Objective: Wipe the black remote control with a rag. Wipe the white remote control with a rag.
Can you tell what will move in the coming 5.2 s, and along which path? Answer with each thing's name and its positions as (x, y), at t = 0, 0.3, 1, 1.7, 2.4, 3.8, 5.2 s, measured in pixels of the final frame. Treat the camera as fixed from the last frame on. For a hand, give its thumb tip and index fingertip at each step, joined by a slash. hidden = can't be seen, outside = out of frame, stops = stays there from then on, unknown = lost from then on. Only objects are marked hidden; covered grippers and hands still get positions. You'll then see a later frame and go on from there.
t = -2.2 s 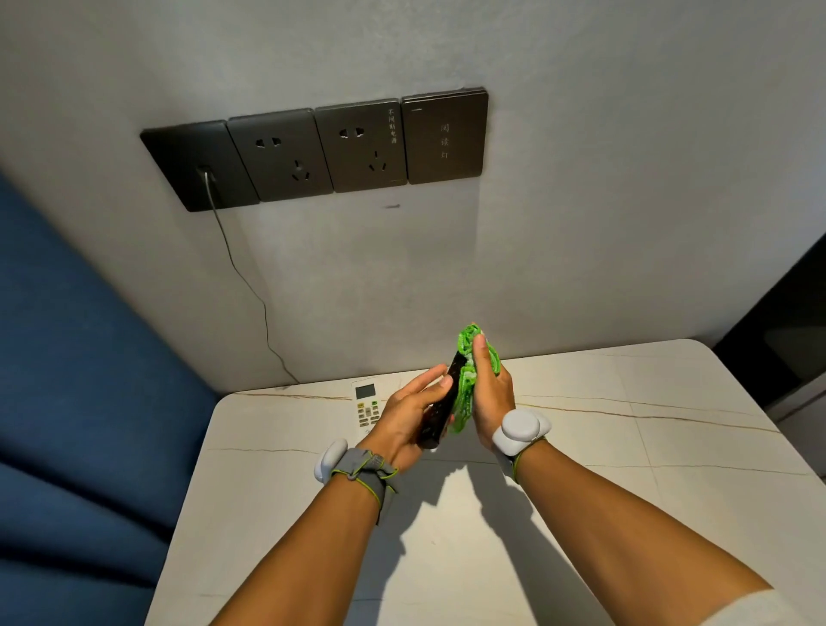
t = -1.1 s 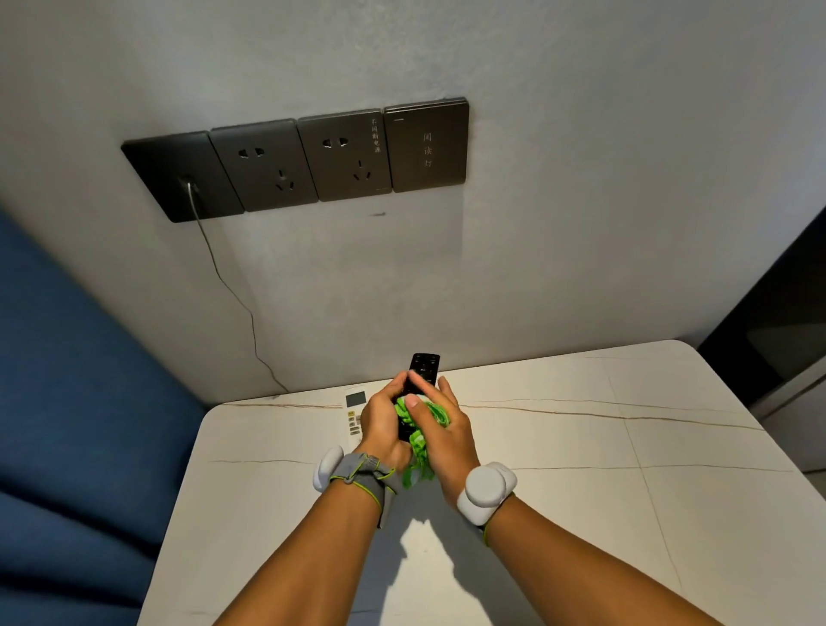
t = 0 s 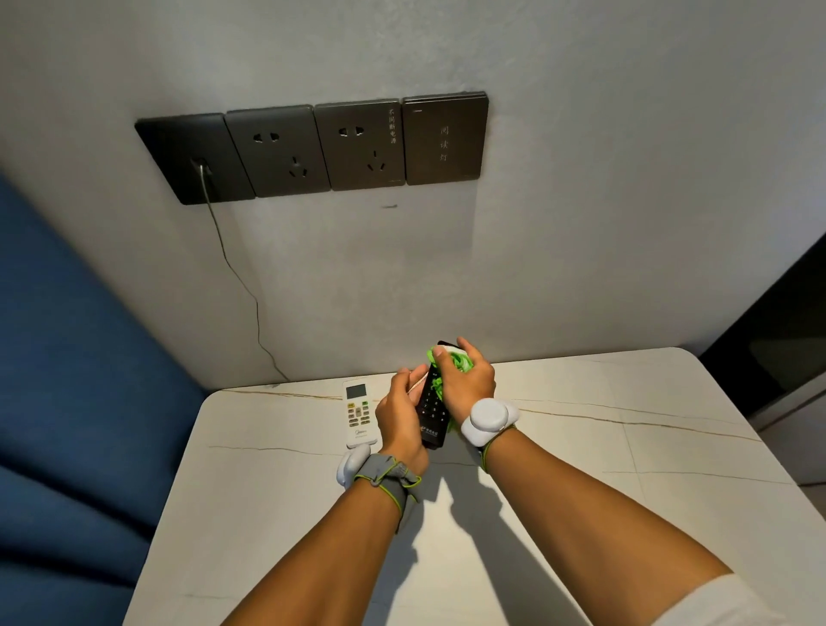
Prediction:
black remote control: (435, 403) (425, 379) (442, 365) (444, 457) stops
white remote control: (359, 412) (359, 412) (359, 412) (359, 412) (355, 400) (407, 382) hidden
green-edged white rag: (448, 365) (444, 397) (452, 459) (467, 460) (413, 444) (391, 416) (394, 404)
left hand: (412, 371)/(432, 368) (410, 373)/(428, 367) (436, 428)/(431, 416) (433, 432)/(437, 423) (382, 419)/(367, 410) (388, 378)/(429, 366) (383, 376)/(416, 368)
right hand: (437, 347)/(457, 338) (432, 383)/(454, 353) (437, 438)/(447, 420) (462, 437)/(477, 428) (395, 423)/(408, 424) (390, 391)/(383, 370) (390, 387)/(394, 372)

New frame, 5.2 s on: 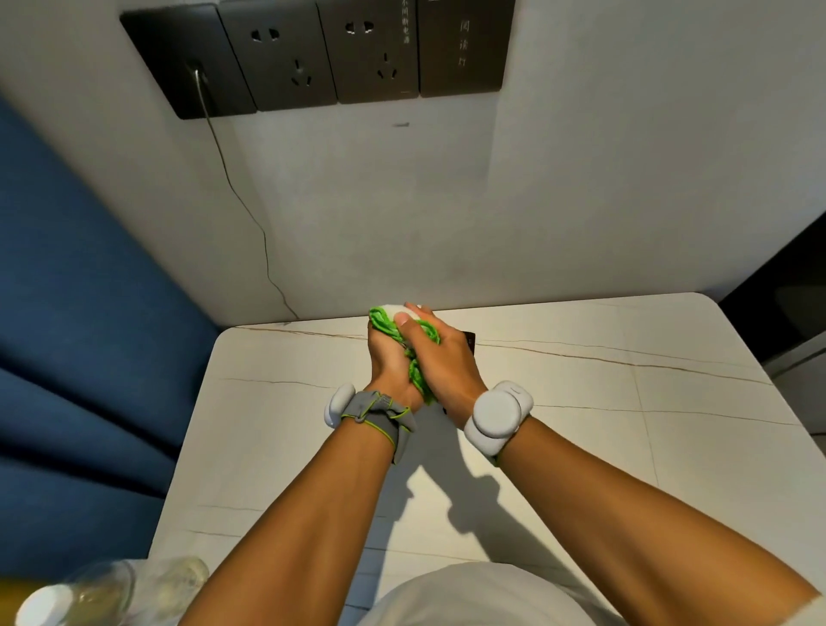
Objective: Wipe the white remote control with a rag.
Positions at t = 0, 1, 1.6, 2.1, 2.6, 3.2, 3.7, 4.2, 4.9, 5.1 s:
white remote control: hidden (414, 302) (419, 309) (421, 307) (421, 334) (428, 346) (430, 350) (413, 328) (398, 314) (380, 317)
green-edged white rag: (404, 334) (416, 299) (440, 308) (430, 339) (429, 299) (447, 323) (452, 335) (432, 367) (418, 332) (413, 360)
left hand: (393, 307)/(426, 302) (413, 288)/(432, 283) (436, 308)/(442, 294) (411, 295)/(429, 287) (407, 310)/(429, 309) (420, 318)/(444, 322) (417, 328)/(443, 331) (403, 322)/(423, 315) (392, 305)/(421, 299) (372, 309)/(400, 304)
right hand: (399, 316)/(404, 304) (416, 275)/(412, 271) (429, 281)/(428, 271) (410, 325)/(412, 296) (421, 280)/(425, 276) (423, 309)/(432, 307) (426, 324)/(432, 315) (409, 360)/(408, 349) (402, 319)/(402, 311) (395, 348)/(390, 338)

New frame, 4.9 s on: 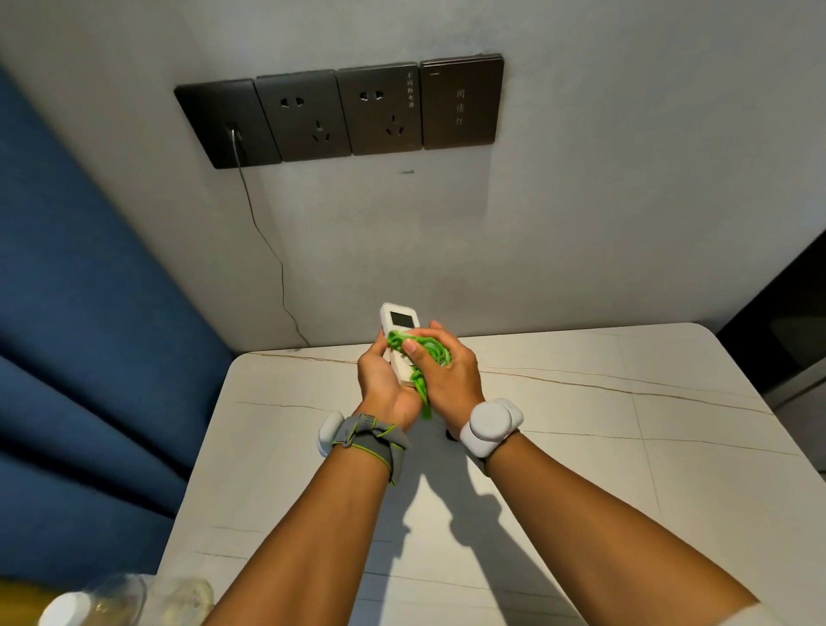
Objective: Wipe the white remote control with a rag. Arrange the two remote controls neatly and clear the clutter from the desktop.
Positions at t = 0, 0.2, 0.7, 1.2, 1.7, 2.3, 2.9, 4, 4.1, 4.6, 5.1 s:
white remote control: (403, 339) (386, 343) (388, 344) (420, 401) (408, 337) (431, 348) (408, 357) (461, 390) (472, 397) (512, 396) (488, 391)
green-edged white rag: (421, 356) (416, 383) (412, 385) (422, 349) (421, 325) (438, 329) (426, 341) (510, 418) (521, 419) (531, 433) (516, 404)
left hand: (397, 331)/(424, 326) (379, 335)/(405, 331) (392, 343)/(396, 335) (412, 348)/(428, 341) (399, 342)/(415, 329) (446, 344)/(439, 349) (381, 332)/(413, 341) (419, 379)/(431, 386) (433, 377)/(447, 389) (504, 382)/(509, 386) (482, 382)/(473, 372)
right hand: (407, 344)/(406, 337) (399, 371)/(395, 362) (393, 376)/(391, 363) (404, 336)/(404, 329) (413, 302)/(412, 304) (422, 308)/(424, 313) (410, 317)/(409, 318) (512, 388)/(511, 387) (521, 388)/(523, 386) (532, 377)/(520, 390) (497, 380)/(497, 385)

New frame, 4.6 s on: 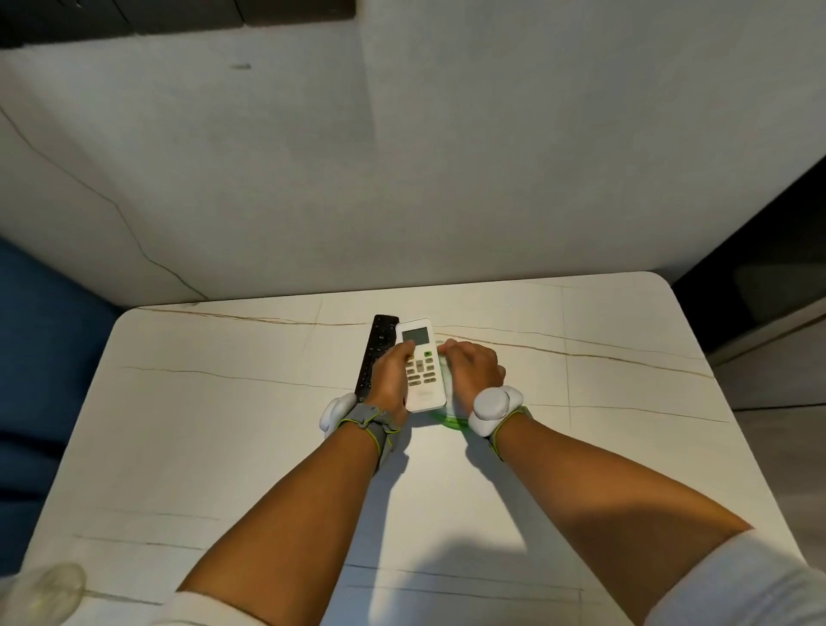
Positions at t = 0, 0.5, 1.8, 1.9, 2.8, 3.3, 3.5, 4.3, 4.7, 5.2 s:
white remote control: (421, 365) (391, 360) (198, 347) (189, 346) (167, 339) (165, 337) (155, 335) stops
green-edged white rag: (450, 399) (429, 359) stops
left hand: (416, 348)/(426, 351) (383, 351)/(378, 337) (171, 346)/(176, 328) (161, 346)/(166, 328) (136, 336)/(147, 322) (132, 334)/(137, 335) (123, 329)/(124, 315) (269, 346)/(279, 334) (324, 356)/(331, 349) (343, 341)/(354, 350)
right hand: (448, 342)/(437, 355) (404, 347)/(404, 354) (192, 342)/(185, 347) (181, 343)/(175, 346) (157, 330)/(177, 331) (169, 326)/(183, 327) (173, 330)/(187, 331) (308, 335)/(317, 318) (362, 347)/(375, 314) (364, 351)/(382, 345)

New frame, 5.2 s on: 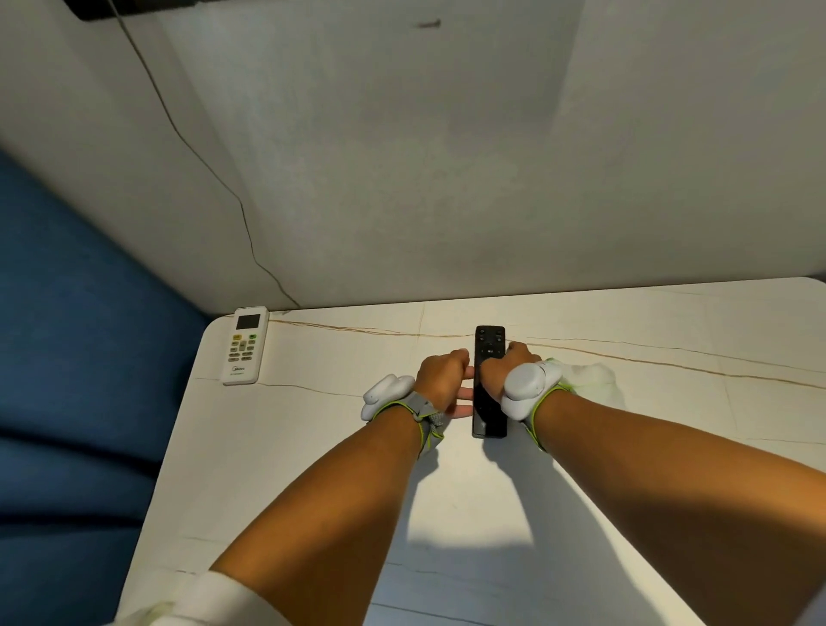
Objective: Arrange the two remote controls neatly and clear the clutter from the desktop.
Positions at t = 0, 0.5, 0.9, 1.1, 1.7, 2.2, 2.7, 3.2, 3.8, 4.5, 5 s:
black remote control: (489, 382) (396, 375) (336, 367) (325, 360) (315, 356) (319, 355) (307, 346) stops
left hand: (467, 355)/(479, 365) (379, 358)/(389, 364) (313, 354)/(328, 352) (302, 348)/(313, 343) (294, 344)/(289, 349) (291, 340)/(293, 334) (285, 358)/(287, 342) (296, 444)/(294, 426) (169, 618)/outside outside outside
right hand: (488, 366)/(501, 359) (399, 359)/(401, 351) (333, 349)/(343, 335) (325, 345)/(333, 332) (314, 341)/(321, 332) (314, 343)/(324, 330) (326, 360)/(332, 340) (314, 416)/(300, 402) (170, 613)/(149, 580) outside outside

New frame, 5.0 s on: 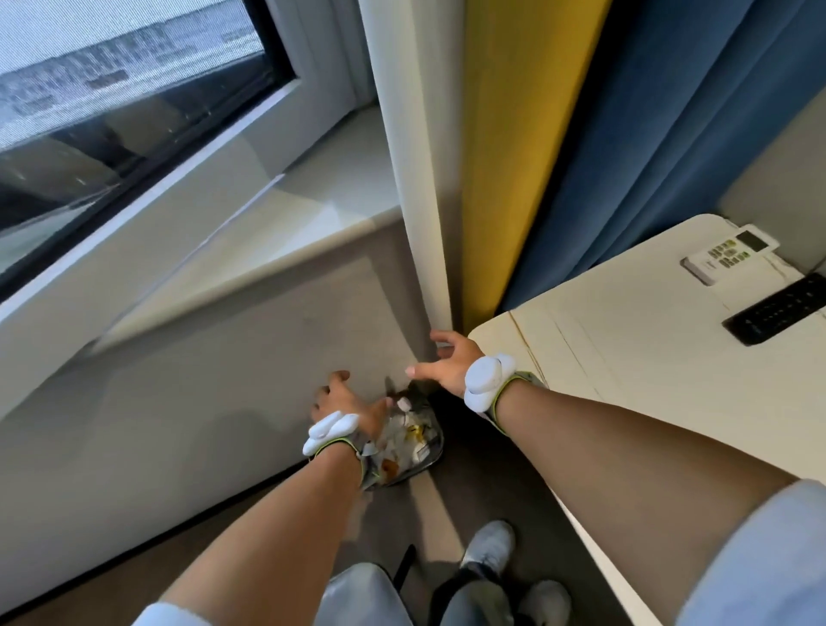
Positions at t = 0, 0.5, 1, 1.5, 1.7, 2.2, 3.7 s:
left hand: (389, 396)/(343, 377) (444, 342)/(436, 336) (631, 327)/(630, 324) outside outside outside outside
right hand: (406, 368)/(430, 333) (472, 337)/(481, 318) (673, 336)/(657, 325) outside outside outside outside

